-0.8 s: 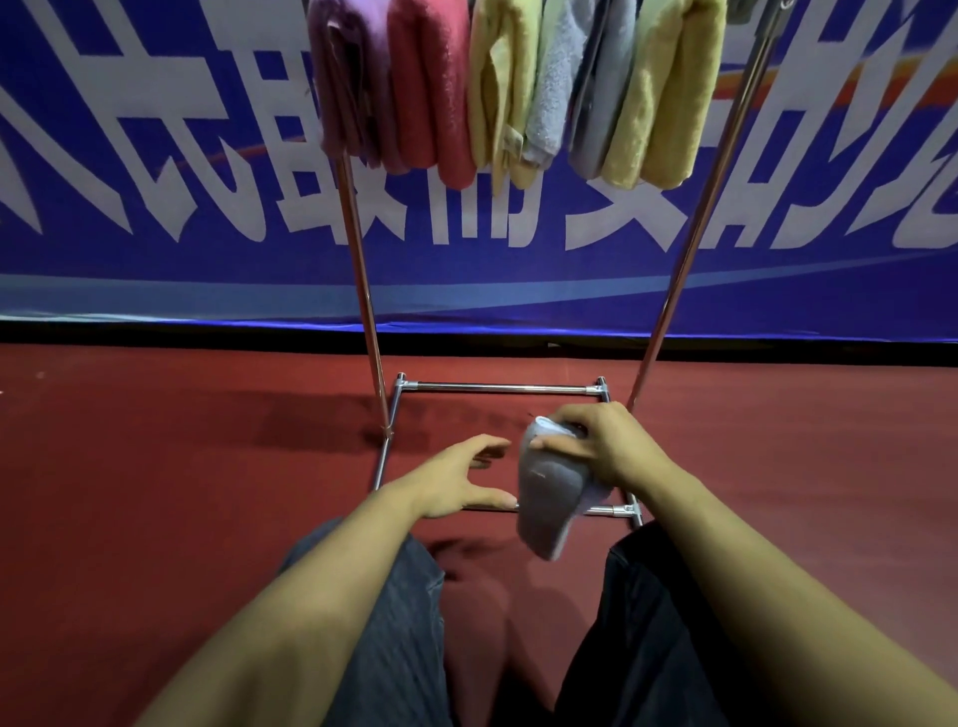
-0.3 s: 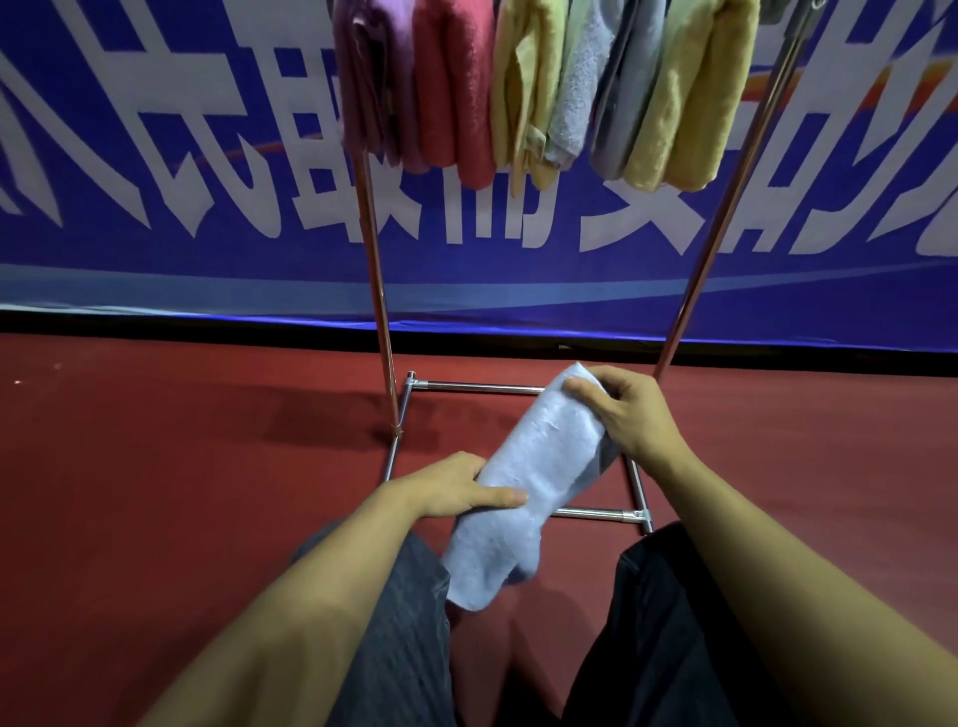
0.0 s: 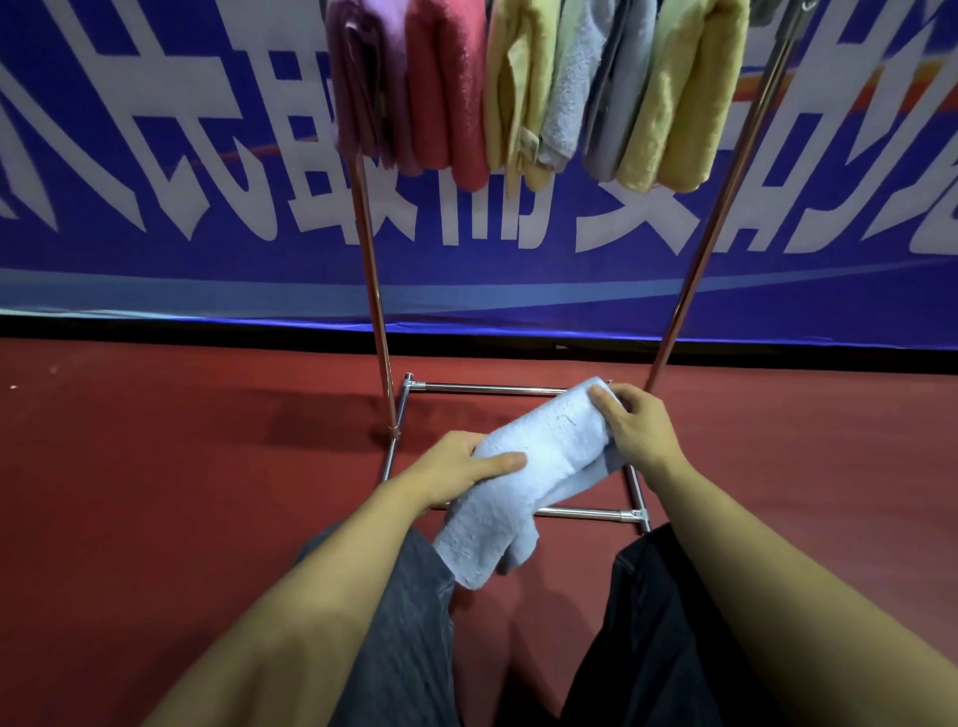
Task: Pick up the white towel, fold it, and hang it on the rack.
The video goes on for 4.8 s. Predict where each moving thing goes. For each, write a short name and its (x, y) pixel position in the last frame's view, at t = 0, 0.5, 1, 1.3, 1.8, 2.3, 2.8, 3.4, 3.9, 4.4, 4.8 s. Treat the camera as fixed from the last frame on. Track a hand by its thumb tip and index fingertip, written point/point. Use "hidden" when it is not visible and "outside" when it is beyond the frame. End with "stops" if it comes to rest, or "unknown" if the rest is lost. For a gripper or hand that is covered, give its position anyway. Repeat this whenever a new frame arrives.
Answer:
pale blue-white towel: (530, 471) (505, 484) (522, 475) (531, 463) (536, 454) (536, 447) (537, 434) (542, 404) (547, 400) (631, 314) (755, 185)
left hand: (525, 457)/(516, 467) (513, 423)/(515, 406) (511, 400)/(525, 385) (516, 394)/(515, 377) (530, 393)/(518, 414) (513, 386)/(507, 398) (499, 386)/(494, 395) (532, 381)/(544, 396) (545, 386)/(534, 418) (612, 291)/(615, 320) (743, 152)/(739, 179)
right hand: (595, 388)/(589, 393) (569, 401)/(561, 400) (518, 436)/(516, 408) (530, 419)/(525, 424) (545, 403)/(531, 410) (544, 385)/(534, 404) (534, 395)/(528, 403) (561, 374)/(526, 385) (555, 379)/(540, 406) (645, 302)/(626, 315) (779, 156)/(752, 175)

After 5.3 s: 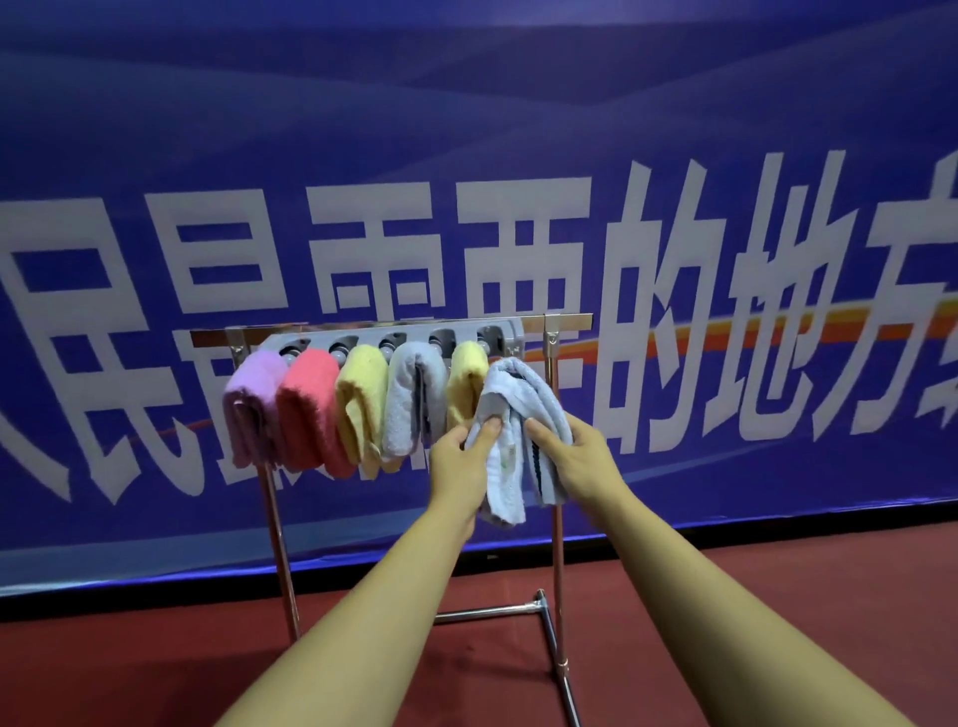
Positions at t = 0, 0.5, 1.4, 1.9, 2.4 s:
pale blue-white towel: (516, 435) (530, 358) (536, 378) (528, 391) (518, 376)
left hand: (498, 421)/(504, 429) (486, 350)/(494, 342) (487, 377)/(490, 360) (516, 384)/(519, 367) (521, 372)/(515, 377)
right hand: (531, 419)/(524, 420) (552, 348)/(544, 343) (554, 370)/(547, 386) (543, 396)/(528, 388) (535, 377)/(520, 375)

